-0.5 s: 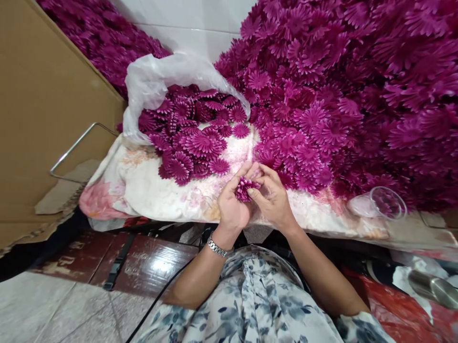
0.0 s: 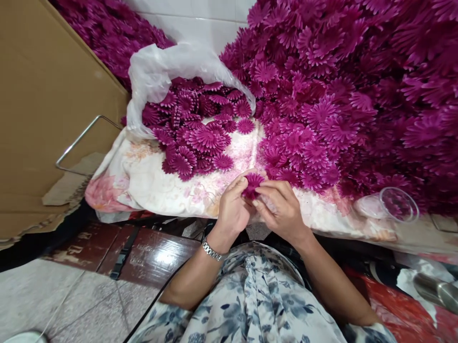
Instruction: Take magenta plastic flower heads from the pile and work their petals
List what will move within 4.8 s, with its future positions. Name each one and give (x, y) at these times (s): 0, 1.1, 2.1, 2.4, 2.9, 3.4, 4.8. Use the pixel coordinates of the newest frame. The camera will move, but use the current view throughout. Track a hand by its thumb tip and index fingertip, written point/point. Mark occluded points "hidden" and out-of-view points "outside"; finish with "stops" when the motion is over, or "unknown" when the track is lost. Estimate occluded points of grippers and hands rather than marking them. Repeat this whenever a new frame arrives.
stack of magenta flower petals: (252, 186) (268, 193) (276, 178) (269, 176) (273, 189) stops
left hand: (252, 179)/(257, 174) (270, 191)/(270, 176) (273, 171)/(278, 162) (266, 170)/(271, 161) (272, 180)/(277, 174) (272, 183)/(276, 176) (272, 184)/(274, 174)
right hand: (260, 197)/(257, 190) (321, 135)/(321, 134) (311, 146)/(306, 135) (358, 145)/(362, 132) (369, 210)/(376, 200) (395, 207)/(403, 201) (324, 140)/(319, 131)

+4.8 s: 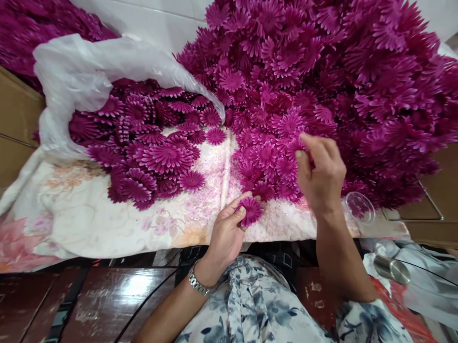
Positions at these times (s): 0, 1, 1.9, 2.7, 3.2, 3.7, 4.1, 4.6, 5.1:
stack of magenta flower petals: (250, 211) (244, 211) (249, 208) (245, 212) (246, 216) (244, 212) (245, 211) (245, 185) (243, 184)
left hand: (249, 206)/(250, 193) (241, 203)/(245, 193) (242, 203)/(247, 189) (247, 211)/(248, 195) (249, 213)/(251, 198) (242, 208)/(246, 194) (249, 207)/(249, 193) (253, 184)/(253, 167) (247, 177)/(249, 163)
right hand: (296, 158)/(290, 148) (274, 197)/(273, 191) (290, 196)/(287, 198) (296, 178)/(292, 168) (249, 210)/(249, 212) (271, 189)/(272, 180) (250, 206)/(249, 211) (253, 181)/(250, 182) (261, 170)/(260, 175)

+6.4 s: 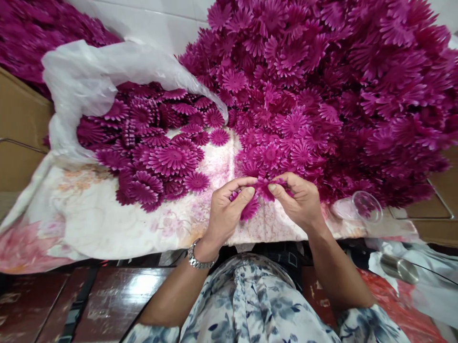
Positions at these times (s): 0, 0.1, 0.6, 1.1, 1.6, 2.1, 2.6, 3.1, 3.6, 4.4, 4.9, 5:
stack of magenta flower petals: (247, 204) (245, 204) (250, 191) (249, 202) (248, 212) (243, 208) (244, 210) (243, 211) (242, 209) (244, 212) (243, 207) (245, 212)
left hand: (254, 188)/(256, 181) (249, 188)/(251, 180) (259, 184)/(266, 188) (265, 146)/(265, 131) (252, 200)/(252, 189) (242, 201)/(245, 190) (255, 214)/(253, 194) (244, 209)/(244, 193) (250, 209)/(249, 191) (249, 209)/(250, 193) (243, 203)/(244, 188) (246, 203)/(247, 189)
right hand: (271, 185)/(270, 188) (271, 184)/(275, 191) (274, 187)/(284, 194) (312, 157)/(314, 143) (257, 208)/(257, 208) (249, 212)/(250, 208) (250, 208)/(251, 207) (291, 154)/(290, 146) (246, 205)/(246, 210) (245, 206)/(245, 212) (268, 174)/(267, 170) (250, 199)/(250, 202)

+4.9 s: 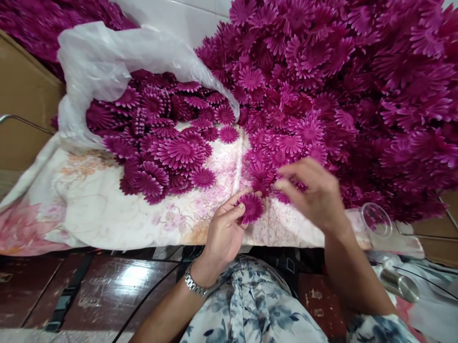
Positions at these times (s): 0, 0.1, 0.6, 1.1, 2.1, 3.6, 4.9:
left hand: (250, 204)/(252, 189) (253, 205)/(255, 190) (253, 212)/(254, 193) (263, 219)/(261, 199) (256, 201)/(258, 194) (254, 202)/(254, 196) (255, 201)/(254, 188)
right hand: (279, 176)/(279, 172) (258, 201)/(257, 203) (252, 213)/(251, 213) (262, 213)/(260, 218) (260, 201)/(263, 199) (269, 193)/(265, 198) (306, 170)/(304, 168)

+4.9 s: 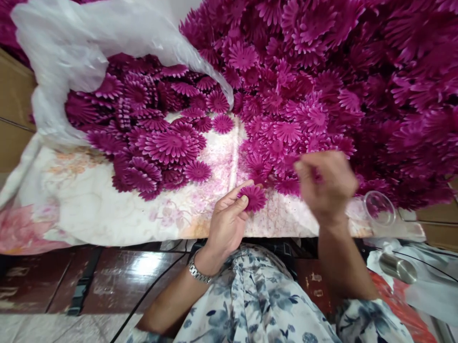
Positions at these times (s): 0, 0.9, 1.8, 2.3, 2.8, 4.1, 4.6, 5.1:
stack of magenta flower petals: (252, 198) (253, 200) (251, 205) (246, 206) (255, 199) (250, 203) (246, 202) (250, 197)
left hand: (252, 194)/(251, 180) (256, 199)/(253, 183) (256, 201)/(254, 197) (252, 196)/(245, 201) (257, 195)/(253, 194) (253, 195)/(244, 209) (239, 186)/(242, 211) (234, 188)/(241, 211)
right hand: (305, 160)/(303, 158) (259, 197)/(255, 198) (258, 198)/(264, 211) (280, 161)/(280, 158) (256, 198)/(258, 190) (271, 200)/(264, 195) (264, 205)/(259, 199) (257, 206)/(259, 209)

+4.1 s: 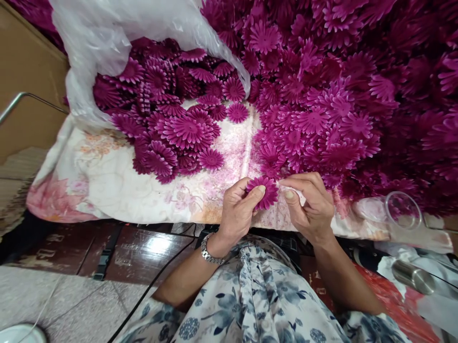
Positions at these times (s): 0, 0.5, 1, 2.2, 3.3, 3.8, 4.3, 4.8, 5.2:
stack of magenta flower petals: (263, 192) (260, 191) (263, 187) (266, 201) (270, 205) (255, 213) (277, 226) stops
magenta plastic flower head: hidden hidden hidden hidden hidden (291, 192) (289, 201) (279, 205) (279, 207)
left hand: (267, 185)/(256, 198) (253, 174)/(255, 200) (248, 176)/(252, 200) (259, 195)/(250, 215) (263, 201)/(256, 217) (248, 204)/(249, 215) (276, 213)/(276, 227) (274, 213)/(274, 222) (275, 214)/(276, 223)
right hand: (286, 191)/(279, 185) (277, 195)/(273, 189) (270, 196)/(271, 200) (282, 194)/(278, 196) (286, 188)/(280, 189) (292, 186)/(299, 200) (276, 203)/(300, 213) (288, 207)/(285, 214) (282, 208)/(285, 215)

